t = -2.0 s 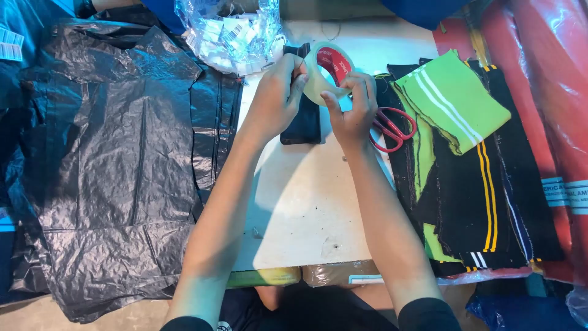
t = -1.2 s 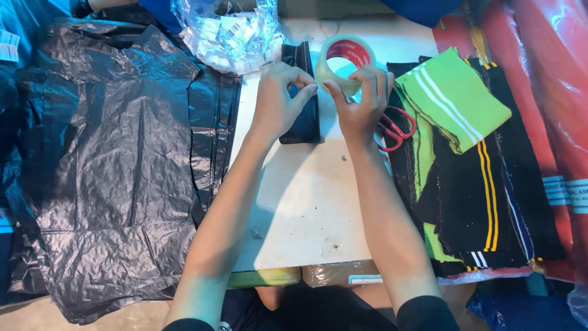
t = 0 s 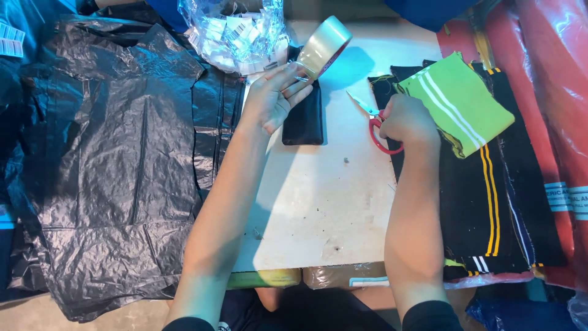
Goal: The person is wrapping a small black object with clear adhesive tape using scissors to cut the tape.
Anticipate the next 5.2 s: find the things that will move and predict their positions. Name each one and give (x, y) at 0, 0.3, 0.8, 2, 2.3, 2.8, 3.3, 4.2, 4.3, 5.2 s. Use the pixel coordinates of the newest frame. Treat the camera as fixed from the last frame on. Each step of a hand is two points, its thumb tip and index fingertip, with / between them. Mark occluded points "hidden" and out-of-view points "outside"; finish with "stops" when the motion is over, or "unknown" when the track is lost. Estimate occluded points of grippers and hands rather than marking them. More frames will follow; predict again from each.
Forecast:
roll of clear tape: (324, 47) (323, 42) (315, 38) (333, 43) (334, 54) (335, 63) (362, 57) stops
red-handled scissors: (379, 122) (377, 119) (363, 110) (341, 95) (342, 100) (345, 106) (375, 80) (378, 105) stops
small black plastic-wrapped package: (304, 109) (304, 109) (304, 109) (304, 109) (304, 109) (304, 109) (304, 109) (304, 109) (304, 109) (303, 87)
cut strip of clear tape: hidden hidden hidden hidden hidden hidden (310, 72) (323, 89) (325, 89) (386, 59)
left hand: (297, 65)/(298, 64) (294, 63)/(295, 60) (293, 61)/(290, 59) (305, 68)/(304, 65) (309, 75)/(306, 71) (308, 81)/(308, 77) (300, 77)/(304, 72) (318, 93)/(328, 84) (319, 95)/(328, 85) (336, 125)/(299, 91)
right hand: (384, 136)/(384, 118) (385, 123)/(391, 110) (366, 118)/(360, 90) (346, 95)/(334, 78) (343, 100)/(335, 86) (342, 108)/(336, 88) (368, 80)/(372, 63) (326, 92)/(331, 90) (325, 94)/(330, 92) (389, 57)/(394, 62)

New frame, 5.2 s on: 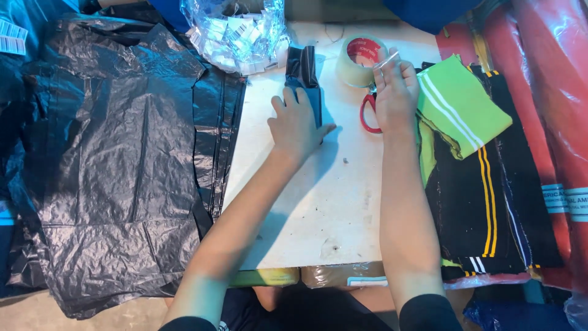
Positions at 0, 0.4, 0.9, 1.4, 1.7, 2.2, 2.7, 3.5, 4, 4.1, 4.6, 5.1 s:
small black plastic-wrapped package: (305, 88) (313, 93) (305, 94) (305, 86) (314, 75) (323, 66) (314, 60) (313, 60) (319, 74) (319, 75) (324, 85) (326, 92)
cut strip of clear tape: (387, 61) (379, 54) hidden hidden hidden hidden (373, 34) (363, 45) hidden hidden hidden hidden
left hand: (337, 126)/(300, 92) (319, 96)/(306, 77) (295, 76)/(318, 73) (291, 73)/(307, 75) (300, 84)/(317, 84) (322, 97)/(323, 68) (307, 78)/(309, 59) (309, 78)/(307, 70) (314, 93)/(312, 84) (315, 95)/(313, 86) (318, 102)/(316, 97) (322, 109)/(321, 104)
right hand: (390, 60)/(395, 64) (386, 55)/(386, 56) (304, 144)/(321, 66) (304, 126)/(297, 78) (313, 101)/(317, 72) (321, 85)/(348, 39) (323, 77)/(371, 39) (357, 64)/(366, 46) (346, 69)/(354, 69) (341, 71)/(354, 75) (320, 118)/(332, 107) (325, 120)/(335, 105)

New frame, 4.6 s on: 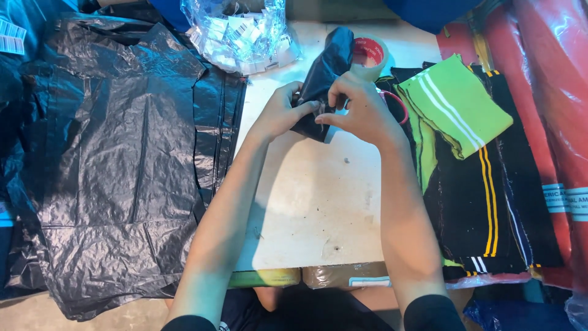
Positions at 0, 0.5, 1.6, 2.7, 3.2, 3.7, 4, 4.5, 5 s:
small black plastic-wrapped package: (322, 85) (325, 92) (324, 96) (317, 65) (321, 68) (327, 72) (327, 76) (312, 68) (316, 101)
left hand: (317, 102)/(315, 96) (321, 108)/(320, 103) (314, 118)/(318, 109) (306, 90)/(308, 78) (310, 83)/(308, 86) (313, 88)/(316, 89) (317, 89)/(316, 93) (313, 76)/(309, 82) (309, 81)/(305, 86)
right hand: (319, 117)/(331, 106) (324, 119)/(334, 104) (321, 124)/(326, 101) (320, 93)/(323, 80) (313, 89)/(317, 86) (321, 80)/(319, 87) (321, 83)/(317, 98) (323, 85)/(315, 91) (325, 91)/(323, 105)

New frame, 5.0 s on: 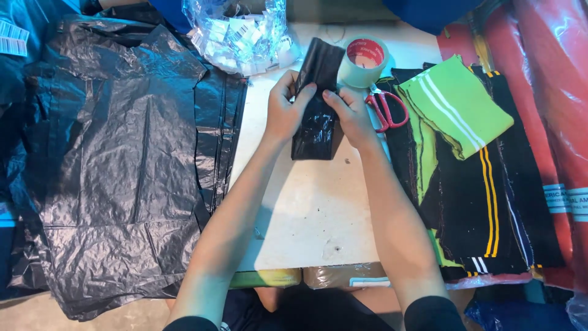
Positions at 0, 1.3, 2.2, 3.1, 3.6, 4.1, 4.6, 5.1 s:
small black plastic-wrapped package: (317, 101) (318, 133) (317, 135) (321, 136) (318, 136) stops
left hand: (310, 81)/(306, 87) (313, 91)/(306, 63) (302, 86)/(293, 65) (322, 94)/(321, 88) (298, 105)/(287, 99) (300, 100)/(280, 94) (317, 100)/(316, 91) (312, 103)/(320, 93)
right hand: (326, 92)/(324, 105) (344, 79)/(340, 85) (332, 84)/(335, 103) (334, 90)/(335, 90) (327, 99)/(334, 106) (325, 106)/(334, 122) (328, 104)/(332, 106) (325, 102)/(329, 101)

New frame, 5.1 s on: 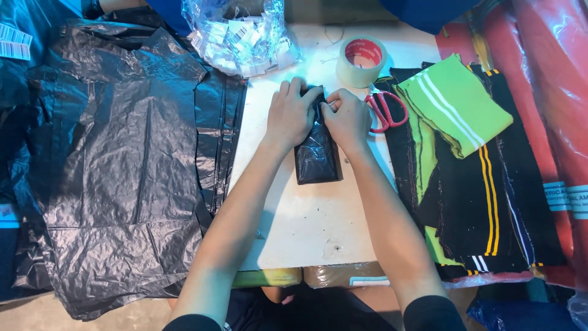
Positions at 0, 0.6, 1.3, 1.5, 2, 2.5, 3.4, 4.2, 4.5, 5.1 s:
left hand: (310, 103)/(318, 94) (306, 90)/(305, 68) (298, 94)/(283, 98) (301, 91)/(285, 100) (307, 100)/(297, 96) (310, 106)/(307, 97) (310, 103)/(318, 95) (309, 102)/(311, 101) (301, 90)/(298, 78) (302, 101)/(295, 84)
right hand: (323, 102)/(328, 101) (325, 100)/(327, 104) (312, 106)/(330, 103) (315, 103)/(328, 104) (319, 97)/(327, 102) (320, 104)/(324, 100) (323, 98)/(326, 94) (319, 102)/(313, 96) (313, 108)/(313, 99) (314, 105)/(312, 99)

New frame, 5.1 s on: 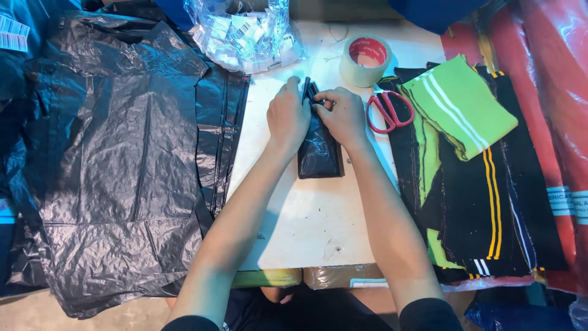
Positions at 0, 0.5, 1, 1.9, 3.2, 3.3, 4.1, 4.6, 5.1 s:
small black plastic-wrapped package: (319, 132) (317, 133) (318, 133) (322, 136) (320, 112) (318, 111) (302, 103) (318, 103) (317, 91)
left hand: (304, 100)/(298, 82) (311, 99)/(311, 96) (307, 105)/(313, 97) (315, 129)/(325, 114) (318, 93)/(317, 81) (310, 90)/(308, 76) (300, 80)/(298, 66) (314, 85)/(320, 81) (312, 80)/(314, 75)
right hand: (317, 104)/(315, 97) (319, 102)/(315, 97) (316, 89)/(320, 85) (316, 85)/(316, 85) (328, 79)/(323, 76) (319, 89)/(313, 89) (307, 106)/(308, 106) (319, 86)/(328, 80) (328, 77)/(354, 58)

